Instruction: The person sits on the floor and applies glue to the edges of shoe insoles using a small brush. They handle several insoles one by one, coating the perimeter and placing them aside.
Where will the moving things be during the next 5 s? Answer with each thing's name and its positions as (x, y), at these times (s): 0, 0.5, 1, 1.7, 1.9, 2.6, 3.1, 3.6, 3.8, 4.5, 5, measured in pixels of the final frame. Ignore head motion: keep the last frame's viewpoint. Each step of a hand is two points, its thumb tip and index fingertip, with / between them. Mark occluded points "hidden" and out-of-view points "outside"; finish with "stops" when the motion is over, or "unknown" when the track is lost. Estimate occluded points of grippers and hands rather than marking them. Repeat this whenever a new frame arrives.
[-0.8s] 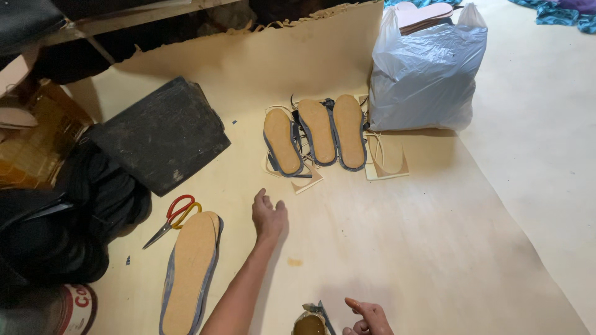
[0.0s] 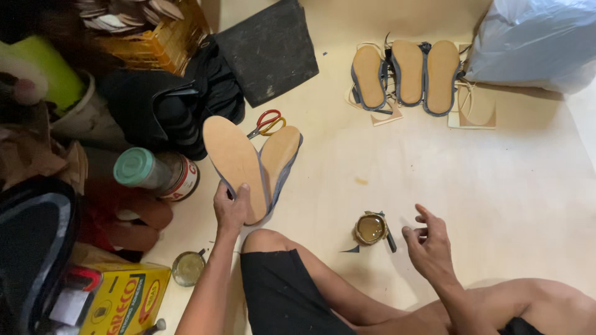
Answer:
tan insole with grey fabric edge: (237, 169) (231, 264) (279, 261) (325, 254) (326, 257) (298, 234) (296, 234) (302, 237) (302, 240) (324, 282) (320, 277)
left hand: (245, 187)/(242, 185) (226, 271)/(220, 247) (277, 272)/(270, 242) (325, 267)/(322, 241) (327, 272)/(325, 244) (311, 253)/(308, 231) (305, 250)/(304, 223) (307, 247)/(311, 222) (306, 245)/(312, 223) (324, 317)/(335, 284) (322, 314)/(331, 280)
right hand: (406, 228)/(415, 206) (362, 249)/(367, 229) (373, 242)/(374, 229) (377, 243)/(368, 247) (361, 250)/(347, 228) (343, 286)/(347, 253) (343, 287)/(333, 249) (351, 268)/(324, 247) (335, 294)/(322, 268) (360, 237)/(344, 221) (357, 240)/(337, 231)

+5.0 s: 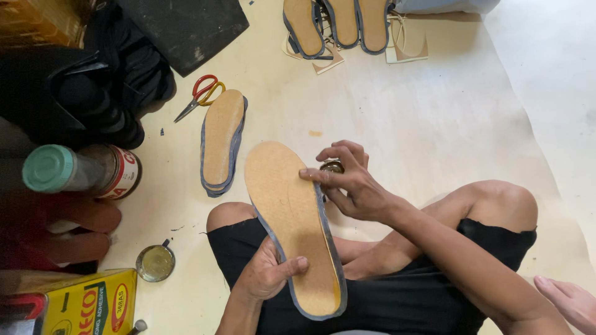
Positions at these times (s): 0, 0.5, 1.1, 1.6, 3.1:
tan insole with grey fabric edge: (296, 226) (286, 221) (277, 213) (268, 204) (236, 205)
left hand: (306, 260)/(308, 228) (287, 233)/(292, 205) (282, 217)/(284, 197) (271, 207)/(272, 187) (257, 206)/(237, 187)
right hand: (325, 183)/(303, 178) (318, 204)/(298, 207) (318, 220)/(297, 218) (314, 217)/(296, 211) (318, 221)/(304, 181)

